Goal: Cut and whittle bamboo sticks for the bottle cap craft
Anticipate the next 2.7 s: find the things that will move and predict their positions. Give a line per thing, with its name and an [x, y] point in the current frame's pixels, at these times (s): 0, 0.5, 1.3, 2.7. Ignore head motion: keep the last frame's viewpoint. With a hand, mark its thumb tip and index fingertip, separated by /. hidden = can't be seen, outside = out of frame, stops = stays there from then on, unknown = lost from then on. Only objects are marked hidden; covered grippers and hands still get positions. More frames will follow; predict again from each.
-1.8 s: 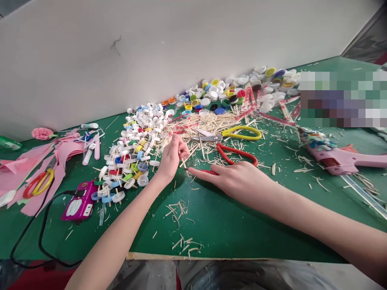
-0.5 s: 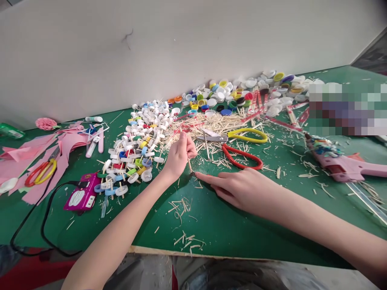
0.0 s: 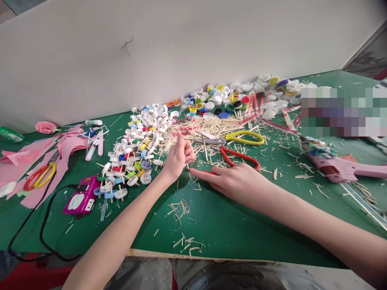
red and black utility knife: [208, 172] [211, 180] [209, 179] [216, 173]
right hand: [212, 180]/[193, 170] [216, 188]/[197, 178] [216, 184]/[196, 173] [225, 178]/[203, 168]

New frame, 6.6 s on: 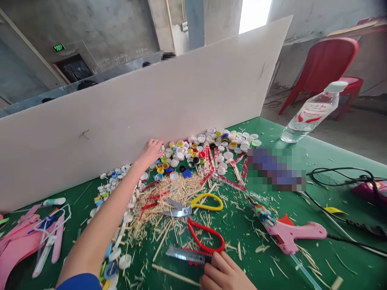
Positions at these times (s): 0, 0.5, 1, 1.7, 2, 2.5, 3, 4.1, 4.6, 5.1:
white bottle cap: [162, 148] [139, 253] outside outside outside outside outside outside outside hidden
left hand: [162, 150]/[164, 145] [140, 266]/[138, 253] outside outside outside outside outside outside outside outside
right hand: [200, 274]/[207, 286] [197, 284]/[199, 287] [177, 268]/[183, 262] [173, 227]/[166, 230] [182, 230]/[178, 226] [185, 221]/[177, 227] outside outside outside outside

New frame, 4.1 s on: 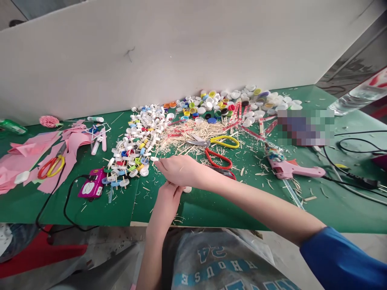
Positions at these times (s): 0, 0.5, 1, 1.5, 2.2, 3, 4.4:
small metal piercing tool: [176, 191] [175, 190] hidden hidden [176, 192] [191, 181] hidden
left hand: [179, 184]/[186, 186] [179, 183]/[186, 185] [177, 186]/[179, 194] [178, 193]/[184, 197] [179, 188]/[186, 183] [186, 188]/[191, 186] [182, 186]/[182, 175]
right hand: [160, 167]/[163, 170] [157, 166]/[161, 170] [154, 171]/[160, 178] [152, 177]/[162, 188] [157, 164]/[165, 179] [188, 178]/[183, 183] [208, 130]/[205, 130]

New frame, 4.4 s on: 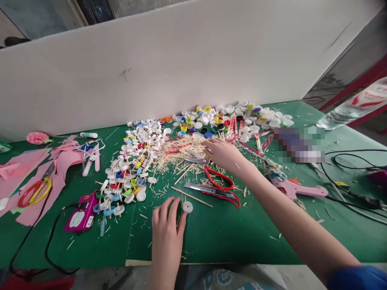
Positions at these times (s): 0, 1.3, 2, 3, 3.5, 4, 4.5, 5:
bamboo stick: [192, 197] [182, 194] [196, 187] [283, 166] [293, 149] [280, 146] [271, 152] [224, 175]
white bottle cap: [187, 207] [184, 208] [190, 210] [211, 198] [213, 193] [216, 188] [219, 189] [189, 197]
left hand: [182, 213]/[181, 199] [184, 212]/[183, 202] [191, 214]/[190, 204] [212, 200]/[208, 191] unknown
right hand: [206, 149]/[203, 148] [190, 206]/[188, 208] [196, 199]/[195, 206] [225, 182]/[229, 200] [233, 176]/[235, 195] [233, 172]/[232, 192] [229, 176]/[227, 196] [214, 183]/[215, 196]

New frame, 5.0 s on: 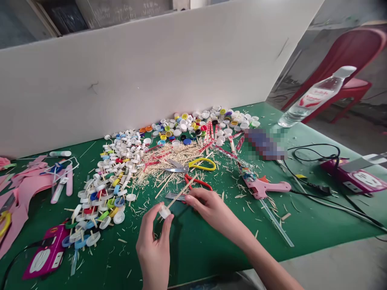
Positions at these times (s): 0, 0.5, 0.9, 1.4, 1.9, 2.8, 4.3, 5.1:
bamboo stick: [181, 193] [167, 192] [164, 185] [167, 180] [172, 183] [172, 184] [165, 181] [173, 180]
white bottle cap: [164, 212] [154, 211] [154, 206] [162, 199] [168, 200] [163, 199] hidden [163, 197]
large scissors with red and yellow handles: [187, 169] [188, 168] [193, 162] [209, 194] [196, 201] [191, 202] [187, 198] [191, 194]
left hand: [169, 217]/[163, 205] [157, 215]/[151, 205] [153, 207]/[150, 200] [162, 199]/[160, 195] [170, 201]/[165, 196] [166, 203]/[161, 197] [163, 190]/[163, 198] [169, 198]/[166, 191]
right hand: [187, 194]/[191, 206] [194, 179]/[197, 168] [197, 174]/[198, 168] [211, 221]/[212, 207] [199, 231]/[201, 213] [188, 222]/[203, 218] [192, 203]/[196, 198] [184, 208]/[198, 200]

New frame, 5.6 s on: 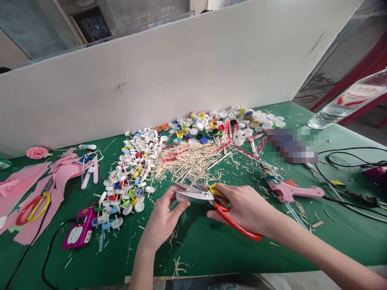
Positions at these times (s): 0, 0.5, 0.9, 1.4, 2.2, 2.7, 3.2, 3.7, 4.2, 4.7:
bamboo stick: [194, 180] [195, 184] [191, 186] [187, 171] [197, 177] [198, 177] [187, 180] [187, 171] [196, 167] hidden
white bottle cap: [182, 197] [184, 203] [182, 205] [184, 199] [187, 190] [187, 197] [188, 190] [189, 184] [190, 178] [168, 174]
large scissors with red and yellow handles: [210, 196] [211, 200] [208, 200] [208, 194] [213, 190] [213, 197] [209, 199] [207, 190] [212, 180] [217, 173]
left hand: [187, 199]/[187, 192] [187, 204]/[192, 202] [187, 200]/[178, 183] [193, 184]/[186, 193] [194, 191]/[189, 185] [189, 198]/[189, 187] [203, 194]/[188, 194] [196, 177]/[186, 186] [193, 180]/[186, 173] [172, 177]/[170, 171]
right hand: [208, 210]/[218, 202] [209, 212]/[220, 208] [210, 207]/[220, 201] [219, 199]/[219, 194] [209, 206]/[218, 195] [209, 206]/[222, 207] [216, 204]/[222, 201] [215, 196]/[219, 194] [209, 190]/[219, 188] [221, 184]/[223, 175]

